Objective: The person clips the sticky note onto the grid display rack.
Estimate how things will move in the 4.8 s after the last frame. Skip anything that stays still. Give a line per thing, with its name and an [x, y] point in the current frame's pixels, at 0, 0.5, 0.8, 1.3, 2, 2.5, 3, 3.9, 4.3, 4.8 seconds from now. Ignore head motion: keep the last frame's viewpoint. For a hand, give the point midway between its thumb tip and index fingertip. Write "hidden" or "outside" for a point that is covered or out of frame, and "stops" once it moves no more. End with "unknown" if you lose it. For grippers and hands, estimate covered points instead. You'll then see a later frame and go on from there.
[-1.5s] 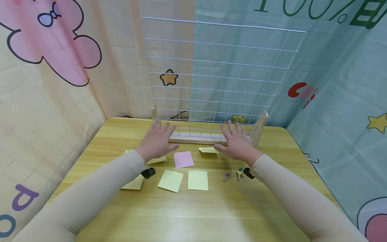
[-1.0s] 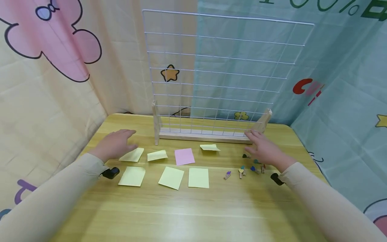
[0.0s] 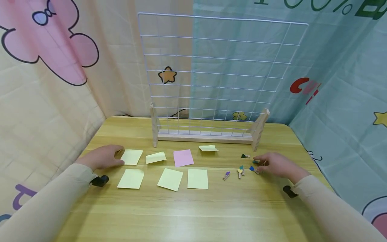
yellow sticky note: [131, 157] [131, 157] [131, 157] [132, 158] [131, 159] [131, 156] [132, 149] [151, 137] [159, 129] [168, 117]
red heart clothespin: hidden hidden hidden hidden hidden [262, 171] [259, 165] [238, 142] [228, 133] [219, 121]
left hand: [122, 157] [123, 158] [126, 157] [126, 158] [125, 156] [125, 149] [127, 143] [142, 129] [150, 120] [159, 108]
right hand: [254, 166] [257, 169] [259, 169] [260, 172] [263, 177] [263, 175] [258, 168] [238, 144] [228, 136] [220, 121]

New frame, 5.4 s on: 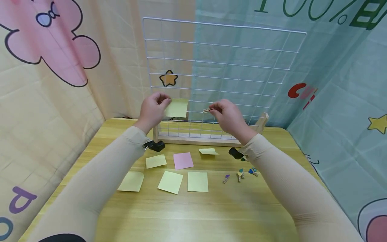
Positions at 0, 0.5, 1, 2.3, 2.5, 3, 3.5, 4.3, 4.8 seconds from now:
yellow sticky note: [177, 108] [183, 101] [186, 99] stops
red heart clothespin: [207, 110] [202, 99] [198, 91] [192, 89] [193, 88] [190, 88] stops
left hand: [169, 99] [175, 93] [179, 90] stops
right hand: [209, 110] [202, 99] [197, 89] [192, 87] [192, 87] [189, 86] [187, 86] stops

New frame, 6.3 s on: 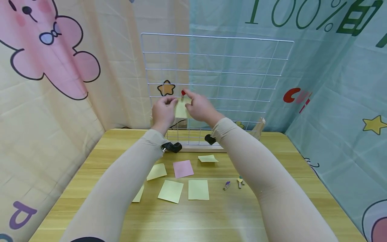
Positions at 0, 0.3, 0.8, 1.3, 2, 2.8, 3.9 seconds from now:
left hand: [175, 98] [175, 98] [168, 103] [162, 115] [158, 128] [150, 139] [147, 159]
right hand: [182, 95] [182, 96] [190, 103] [209, 120] [231, 134] [240, 147] [243, 159]

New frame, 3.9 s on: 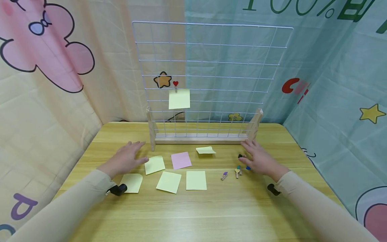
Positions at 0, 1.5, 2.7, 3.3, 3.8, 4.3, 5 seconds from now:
left hand: [145, 152] [146, 163] [149, 164] stops
right hand: [240, 151] [238, 160] [236, 164] [237, 166] stops

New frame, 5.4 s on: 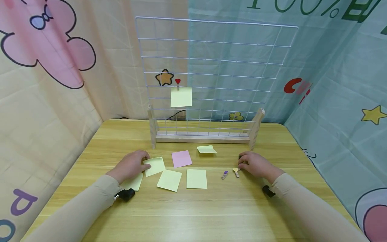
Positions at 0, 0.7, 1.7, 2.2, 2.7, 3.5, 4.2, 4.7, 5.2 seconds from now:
curled yellow sticky note: [155, 167] [155, 167] [155, 160] [155, 156] [153, 157] stops
left hand: [148, 165] [146, 165] [144, 157] [145, 152] stops
right hand: [238, 167] [238, 168] [239, 159] [239, 156] [238, 156] [236, 157] stops

